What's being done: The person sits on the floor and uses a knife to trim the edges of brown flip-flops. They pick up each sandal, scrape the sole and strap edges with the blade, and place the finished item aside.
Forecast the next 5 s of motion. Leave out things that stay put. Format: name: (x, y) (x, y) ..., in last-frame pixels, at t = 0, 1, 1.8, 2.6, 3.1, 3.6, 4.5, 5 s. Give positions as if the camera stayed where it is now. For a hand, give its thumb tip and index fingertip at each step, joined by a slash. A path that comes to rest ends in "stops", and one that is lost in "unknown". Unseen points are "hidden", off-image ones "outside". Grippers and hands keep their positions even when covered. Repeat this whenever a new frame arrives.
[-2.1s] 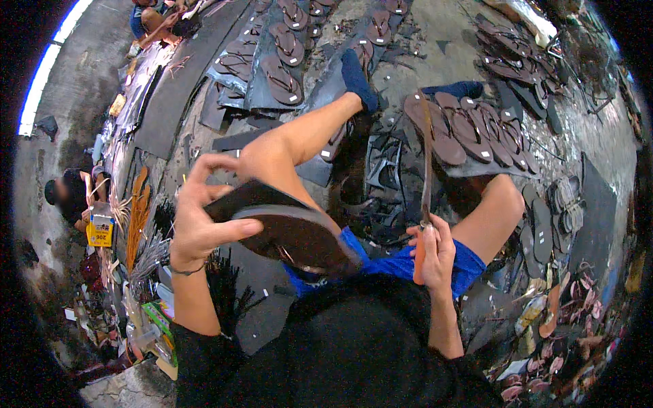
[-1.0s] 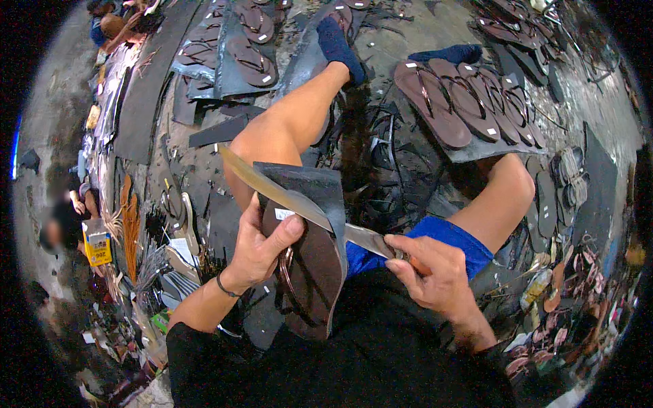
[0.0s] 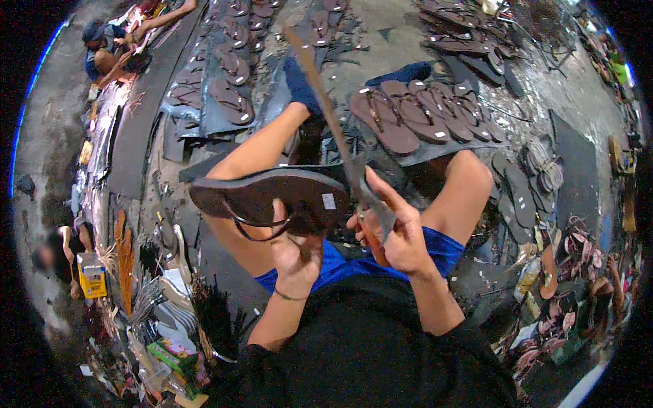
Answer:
long knife with orange handle: (345, 153) (311, 250) (276, 152) (316, 256) (298, 227) (290, 185) (325, 246) (294, 230)
brown flip-flop: (270, 199) (272, 238) (278, 248) (266, 271) (276, 269) (258, 224) (281, 219) (273, 219)
left hand: (277, 208)/(296, 191) (275, 251)/(285, 240) (282, 270)/(290, 258) (236, 216)/(248, 207) (279, 236)/(285, 228) (283, 223)/(270, 204) (291, 230)/(301, 222) (285, 233)/(293, 228)
right hand: (364, 214)/(365, 172) (347, 278)/(345, 262) (279, 167)/(283, 163) (358, 279)/(360, 260) (350, 244)/(354, 227) (323, 202)/(305, 185) (367, 282)/(372, 266) (327, 255)/(328, 238)

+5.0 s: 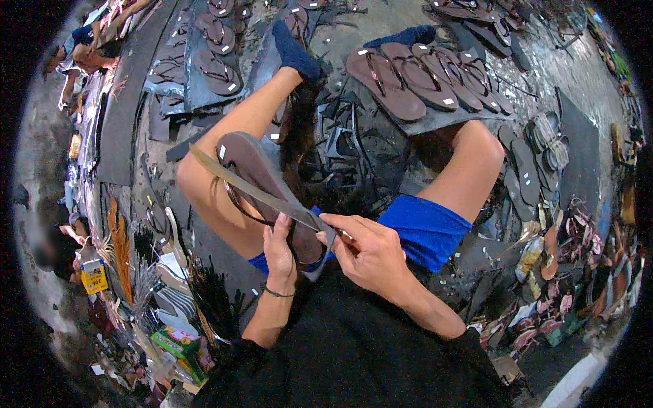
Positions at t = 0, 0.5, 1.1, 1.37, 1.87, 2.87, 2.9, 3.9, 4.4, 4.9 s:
long knife with orange handle: (291, 210) (305, 200) (464, 30) (434, 144) (384, 144) (338, 77) (344, 72) (319, 228) (289, 189) (299, 104)
brown flip-flop: (267, 196) (261, 194) outside hidden hidden hidden hidden hidden hidden hidden
brown flip-flop: (386, 85) (386, 85) (386, 85) (363, 67) (355, 75) (329, 96) (328, 94) (244, 170) (254, 187) (267, 205)
brown flip-flop: (420, 78) (420, 78) (420, 78) (420, 78) (397, 70) (398, 76) stops
brown flip-flop: (451, 79) (451, 79) (451, 79) (451, 79) (427, 76) stops
gray rubber sheet with attached flip-flops: (449, 95) (449, 95) (449, 95) (449, 95) (422, 91) (442, 86) stops
left hand: (281, 212)/(290, 204) (280, 206)/(286, 191) (384, 84)/(392, 90) (370, 81)/(379, 87) (352, 87)/(360, 93) (335, 130)/(346, 127) (336, 131)/(345, 128) (258, 194)/(273, 186) (259, 204)/(287, 211) (296, 234)/(294, 222)
right hand: (330, 237)/(330, 217) (335, 213)/(332, 194) (437, 50)/(434, 53) (420, 187)/(428, 168) (385, 171)/(393, 166) (336, 95)/(342, 94) (340, 85)/(345, 90) (379, 262)/(373, 239) (331, 224)/(330, 197) (295, 120)/(297, 121)

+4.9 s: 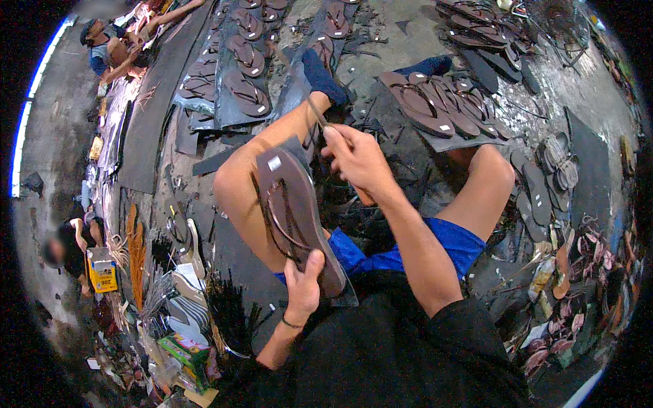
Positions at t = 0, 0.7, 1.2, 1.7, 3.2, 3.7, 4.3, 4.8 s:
long knife with orange handle: (326, 131) (332, 250) (318, 202) (437, 103) (337, 159) (339, 253) (330, 215) hidden
brown flip-flop: (296, 219) (286, 254) (297, 252) (273, 97) (338, 254) (297, 271) (310, 268) (298, 184)
left hand: (319, 249)/(317, 238) (244, 195)/(247, 186) (282, 207)/(276, 187) (225, 158)/(241, 139) (320, 256)/(330, 234) (265, 208)/(282, 201) (320, 229)/(319, 211) (308, 216)/(272, 185)
right hand: (323, 144)/(324, 146) (374, 282)/(375, 262) (365, 225)/(368, 207) (442, 140)/(432, 129) (342, 209)/(350, 200) (387, 281)/(389, 260) (394, 231)/(392, 212) (366, 192)/(350, 138)

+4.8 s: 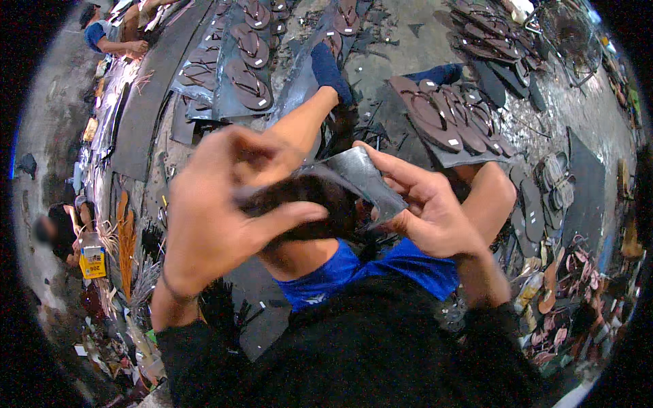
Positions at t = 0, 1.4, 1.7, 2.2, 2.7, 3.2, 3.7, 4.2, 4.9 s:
long knife with orange handle: hidden (343, 223) (499, 125) (424, 188) (415, 163) (416, 134) (416, 99) (335, 259) (314, 222)
brown flip-flop: (301, 204) (295, 203) (462, 31) hidden hidden hidden hidden hidden hidden
brown flip-flop: (425, 114) (425, 114) (425, 114) (402, 96) (395, 111) (400, 117) (216, 203) (290, 280) (316, 275)
brown flip-flop: (454, 115) (454, 115) (454, 115) (434, 106) (428, 112) (436, 119) (440, 114) stops
gray rubber sheet with attached flip-flops: (462, 125) (462, 125) (462, 125) (447, 121) (448, 126) (462, 128) (460, 120) stops
left hand: (313, 242)/(273, 204) (303, 222)/(314, 211) (403, 131)/(411, 141) (393, 109)/(397, 114) (382, 133)/(389, 135) (385, 141)/(389, 142) (185, 212)/(128, 147) (246, 215)/(252, 206) (310, 234)/(304, 210)
right hand: (374, 216)/(359, 155) (346, 246)/(349, 233) (471, 146)/(465, 140) (414, 219)/(422, 212) (409, 173)/(415, 179) (383, 125)/(376, 132) (416, 127)/(404, 124) (378, 303)/(379, 283) (373, 244)/(373, 224)

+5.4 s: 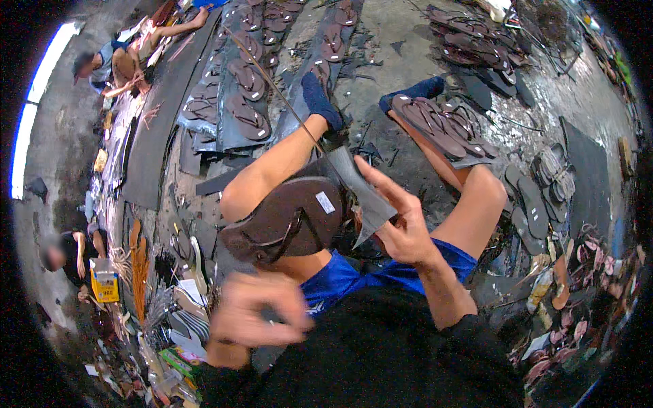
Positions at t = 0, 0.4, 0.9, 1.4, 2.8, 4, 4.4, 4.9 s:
long knife with orange handle: (311, 138) (357, 171) (344, 248) (320, 259) (399, 183) (301, 238) (311, 180) (353, 259)
brown flip-flop: (283, 219) (316, 195) (308, 233) (290, 243) (269, 260) (302, 259) (265, 228) (305, 219)
left hand: (311, 308)/(310, 282) (302, 194)/(324, 183) (306, 245)/(311, 234) (285, 261)/(297, 253) (235, 209)/(251, 205) (327, 260)/(326, 241) (313, 298)/(317, 268) (302, 225)/(315, 215)
right hand: (359, 217)/(356, 166) (391, 246)/(401, 215) (383, 288)/(386, 273) (364, 290)/(360, 274) (402, 219)/(409, 201) (343, 243)/(337, 231) (355, 228)/(339, 205) (393, 293)/(400, 275)

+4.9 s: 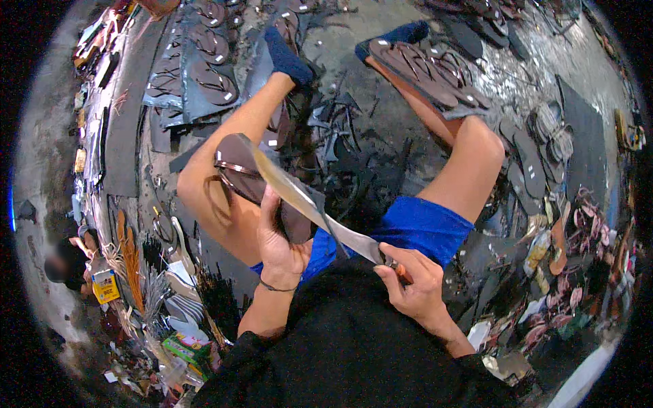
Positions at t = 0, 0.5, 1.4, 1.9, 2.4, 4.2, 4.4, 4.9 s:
long knife with orange handle: (332, 226) (294, 220) (492, 125) (473, 109) (433, 148) (372, 59) (373, 77) (298, 226)
brown flip-flop: (260, 189) (267, 204) hidden hidden hidden hidden hidden hidden
brown flip-flop: (412, 73) (412, 73) (412, 73) (412, 73) (356, 68) (361, 81) (350, 93) (242, 176)
gray rubber sheet with attached flip-flops: (438, 79) (438, 79) (438, 79) (438, 79) (403, 78) (429, 84) (426, 78) (426, 78)
left hand: (268, 192)/(283, 178) (278, 220)/(293, 215) (442, 118)/(427, 115) (419, 97)/(412, 114) (361, 90)/(365, 101) (370, 93)/(379, 99) (337, 117)/(346, 116) (247, 206)/(268, 196)
right hand: (380, 264)/(388, 244) (332, 247)/(337, 228) (471, 135)/(466, 134) (449, 121)/(450, 122) (420, 175)/(426, 162) (379, 111)/(386, 113) (351, 73)/(347, 83) (365, 254)/(359, 233)

